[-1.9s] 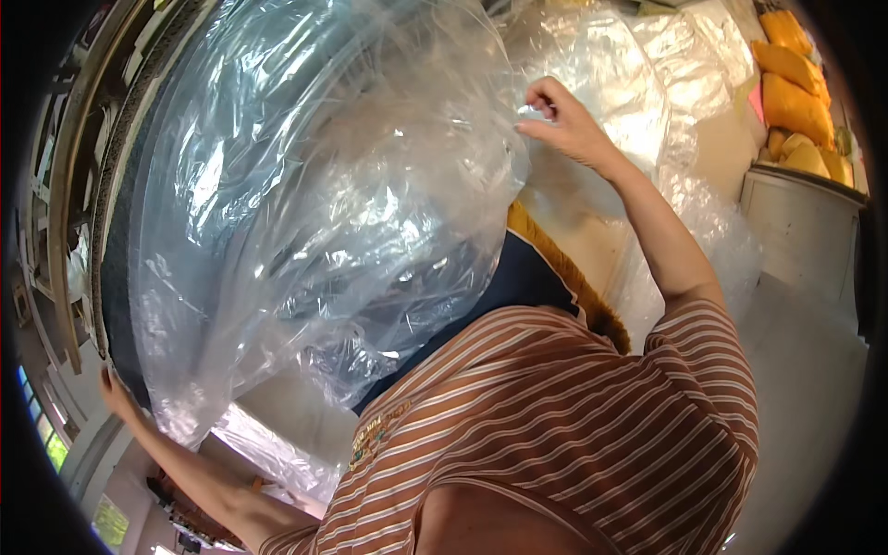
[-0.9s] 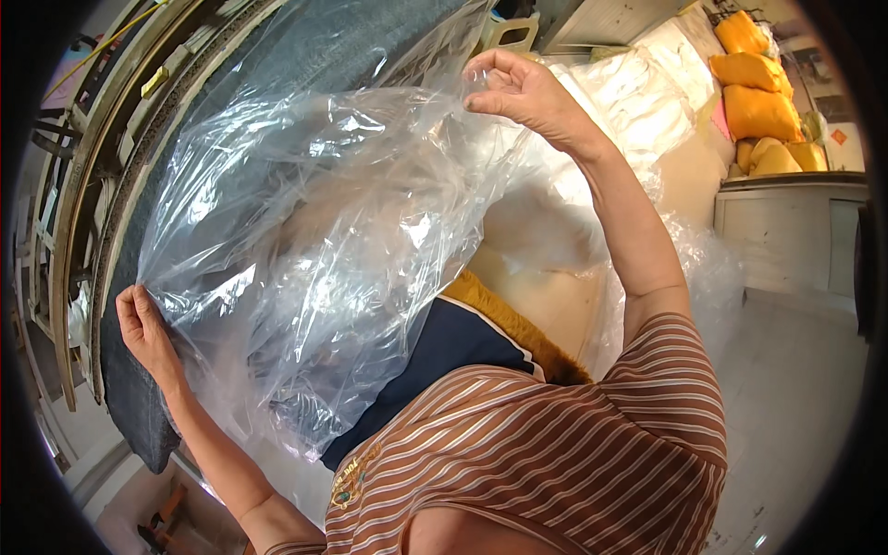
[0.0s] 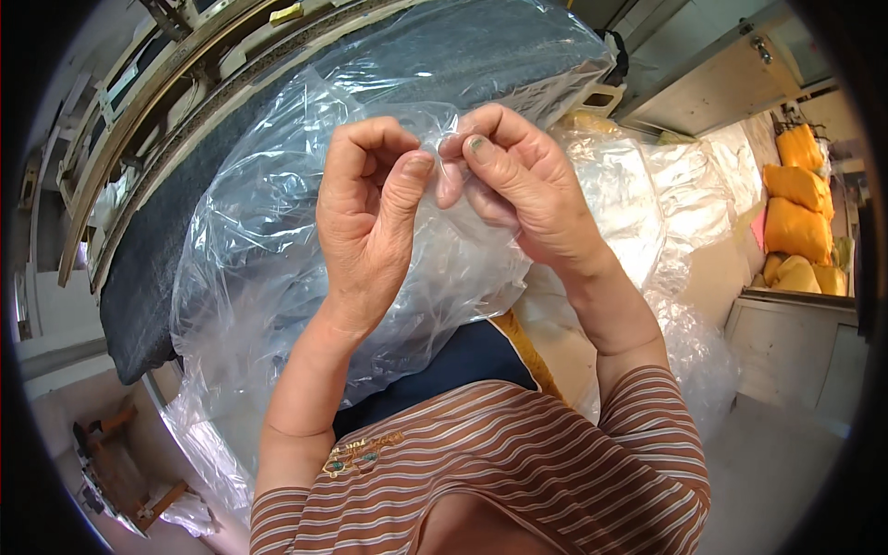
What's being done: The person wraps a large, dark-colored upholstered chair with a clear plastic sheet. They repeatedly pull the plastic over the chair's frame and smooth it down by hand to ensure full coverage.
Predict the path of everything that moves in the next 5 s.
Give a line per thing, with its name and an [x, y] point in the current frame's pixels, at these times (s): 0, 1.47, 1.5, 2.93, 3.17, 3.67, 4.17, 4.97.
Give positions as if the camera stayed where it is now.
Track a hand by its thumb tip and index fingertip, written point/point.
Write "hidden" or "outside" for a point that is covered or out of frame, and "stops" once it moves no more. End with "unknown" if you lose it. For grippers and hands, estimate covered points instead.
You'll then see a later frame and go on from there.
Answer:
large clear plastic sheet: [361, 236] [362, 200] [368, 195] [337, 175] [341, 173] [370, 180] [393, 154] [332, 260]
left hand: [424, 163]/[407, 138] [294, 49]/[301, 56] [296, 46]/[301, 53] [276, 38]/[280, 45] [289, 77]/[300, 74] [243, 152]/[230, 144] [217, 196]/[212, 201] [243, 410]/[236, 410]
right hand: [476, 145]/[452, 146] outside outside outside outside/[394, 6] [580, 11]/[578, 17] outside [349, 55]/[363, 41]

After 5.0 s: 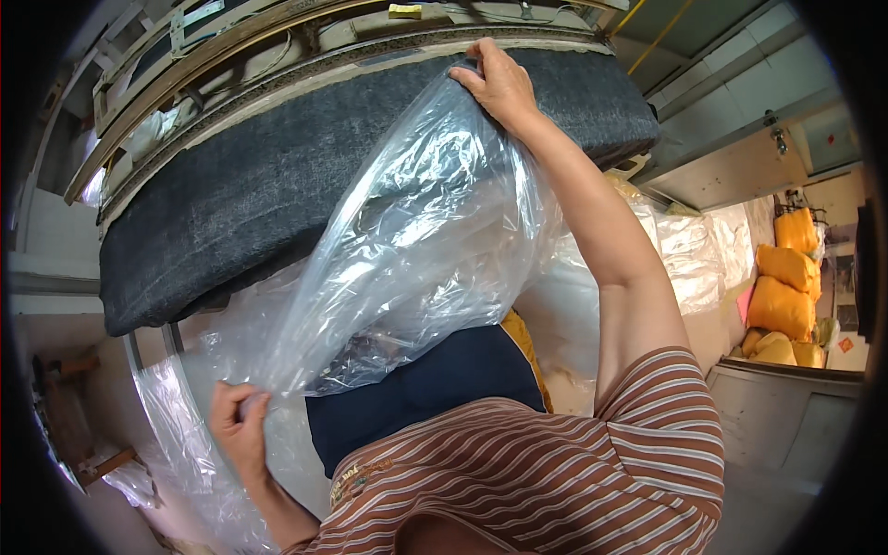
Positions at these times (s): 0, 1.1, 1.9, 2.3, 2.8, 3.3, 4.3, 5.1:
large clear plastic sheet: [409, 257] [339, 199] [344, 191] [372, 256] [429, 298] [412, 330] [338, 327] [398, 256]
left hand: [259, 393]/[252, 393] [161, 142]/[156, 155] [110, 207]/[117, 210] [144, 230]/[139, 210] [450, 181]/[443, 173] [400, 241]/[396, 232] [277, 398]/[263, 380] [150, 209]/[145, 210]
right hand: [456, 71]/[470, 62] [472, 25]/[492, 21] [476, 43]/[488, 50] [481, 134]/[490, 130] [504, 232]/[512, 216] [475, 296]/[519, 196] [553, 153]/[540, 155] [636, 228]/[635, 216]

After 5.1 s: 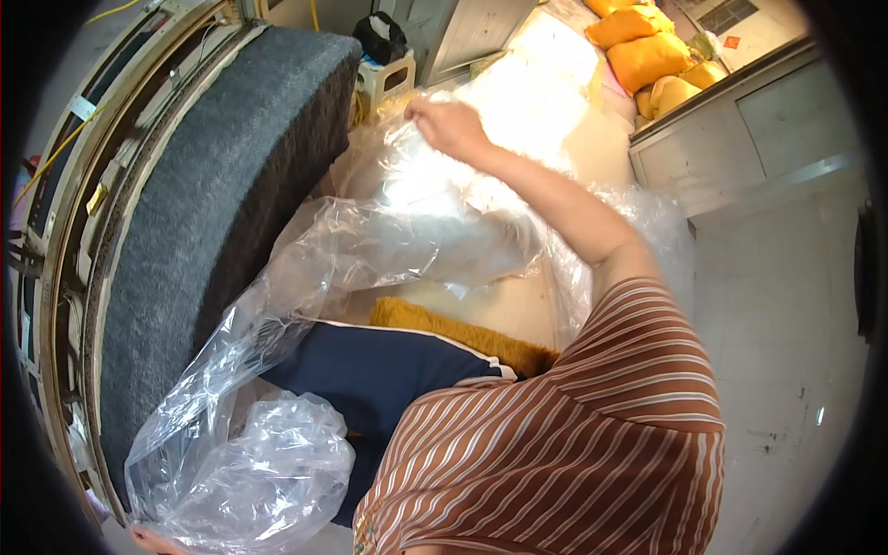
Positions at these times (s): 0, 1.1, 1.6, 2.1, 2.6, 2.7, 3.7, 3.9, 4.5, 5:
large clear plastic sheet: [257, 361] [204, 387] [216, 318] [209, 416] [245, 381] [234, 434] [214, 402] [201, 393] [195, 417] [218, 303]
left hand: [126, 477]/[126, 481] [130, 513]/[128, 512] outside [148, 548]/[149, 550] [134, 537]/[133, 537] [138, 544]/[137, 544] [130, 528]/[132, 529] [126, 515]/[126, 516] [124, 509]/[123, 509] outside

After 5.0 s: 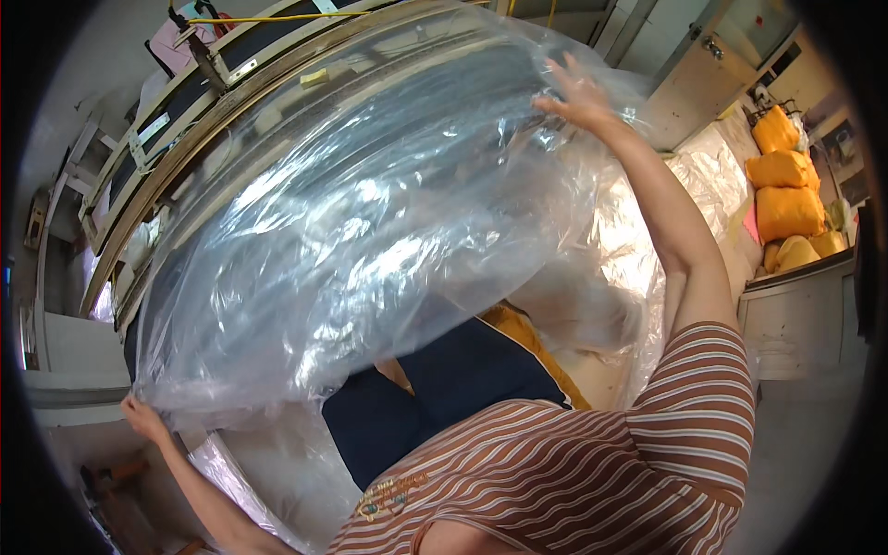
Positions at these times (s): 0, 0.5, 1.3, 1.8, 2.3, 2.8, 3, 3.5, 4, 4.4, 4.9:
large clear plastic sheet: [375, 229] [374, 245] [368, 283] [299, 291] [299, 281] [304, 274] [300, 276] [354, 256] [386, 231] [372, 223] [353, 279]
left hand: [128, 402]/[125, 402] [130, 416]/[126, 417] [157, 547]/[152, 541] [107, 369]/[105, 371] [115, 318]/[117, 318] [105, 338]/[112, 338] [103, 347]/[111, 347] [99, 414]/[95, 419] [214, 245]/[212, 249] [211, 266]/[211, 275] [153, 433]/[153, 431]
right hand: [530, 90]/[533, 61] [457, 73]/[457, 64] [397, 97]/[399, 90] [482, 14]/[484, 12] [483, 28]/[488, 31] [493, 21]/[504, 29] [485, 14]/[489, 26] [490, 92]/[498, 77] [521, 91]/[521, 72] [490, 27]/[497, 26] [438, 122]/[438, 98]

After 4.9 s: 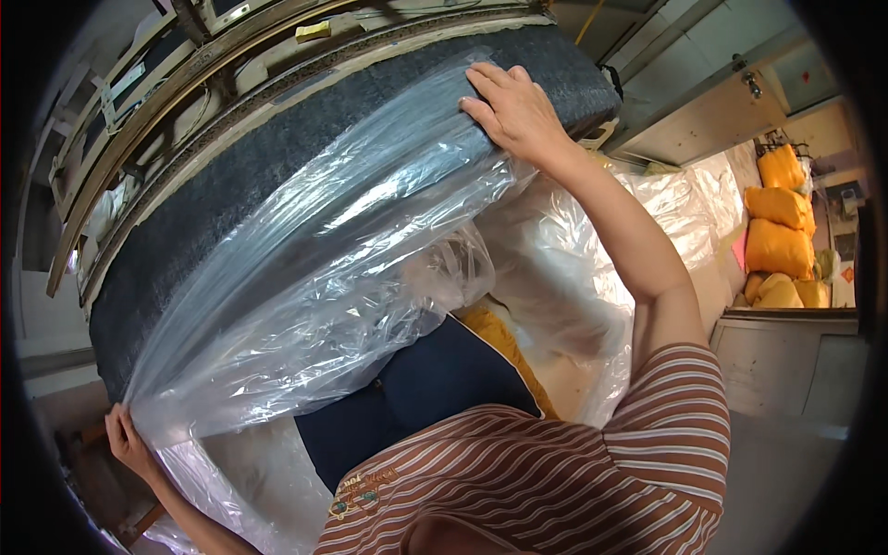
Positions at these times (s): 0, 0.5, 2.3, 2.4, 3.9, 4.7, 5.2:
large clear plastic sheet: [340, 277] [355, 304] [299, 263] [310, 254] [237, 335] [215, 473] [238, 534]
left hand: [122, 412]/[122, 408] [189, 445]/[185, 438] [143, 255]/[143, 254] [163, 232]/[160, 229] [210, 408]/[217, 395] [208, 407]/[212, 371] outside
right hand: [469, 106]/[474, 77] [485, 70]/[494, 63] [579, 58]/[582, 52] [603, 64]/[608, 57] [457, 268]/[440, 196] [239, 449]/[189, 419] [146, 520]/[125, 486]

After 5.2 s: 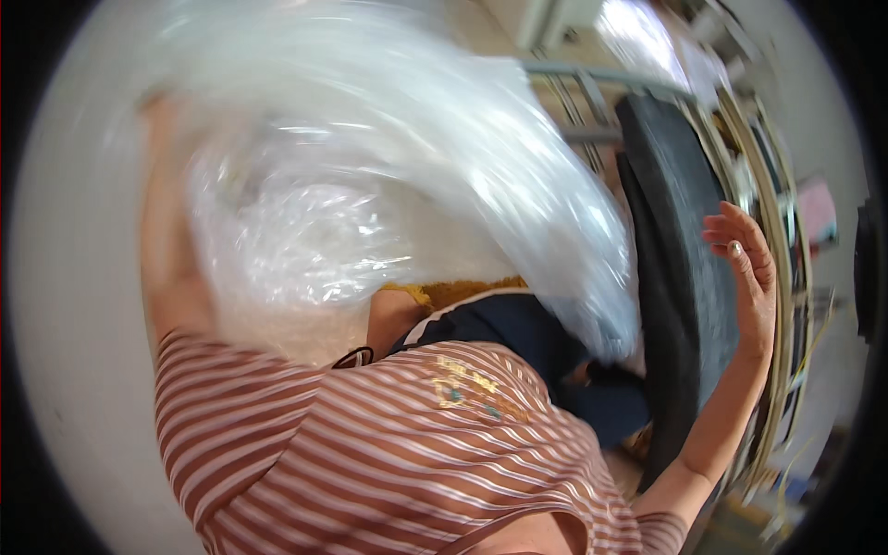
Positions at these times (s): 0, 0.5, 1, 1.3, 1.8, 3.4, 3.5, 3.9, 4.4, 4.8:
large clear plastic sheet: [430, 125] [505, 193] [556, 193] stops
large clear plastic sheet: hidden hidden hidden [550, 488] [547, 483] [638, 437] [637, 409] [649, 353] [655, 325] [650, 327]
left hand: [212, 99]/[209, 92] [519, 129]/[520, 99] [409, 249]/[414, 228] [496, 157]/[497, 139] [604, 153]/[600, 137] unknown
right hand: [734, 242]/[724, 204] [688, 383]/[687, 373] [610, 507]/[608, 504] [580, 508]/[576, 508] [567, 503]/[562, 505] [703, 481]/[708, 489] [699, 486]/[704, 491] [693, 509]/[702, 506] [701, 492]/[711, 488] [718, 479]/[726, 484]

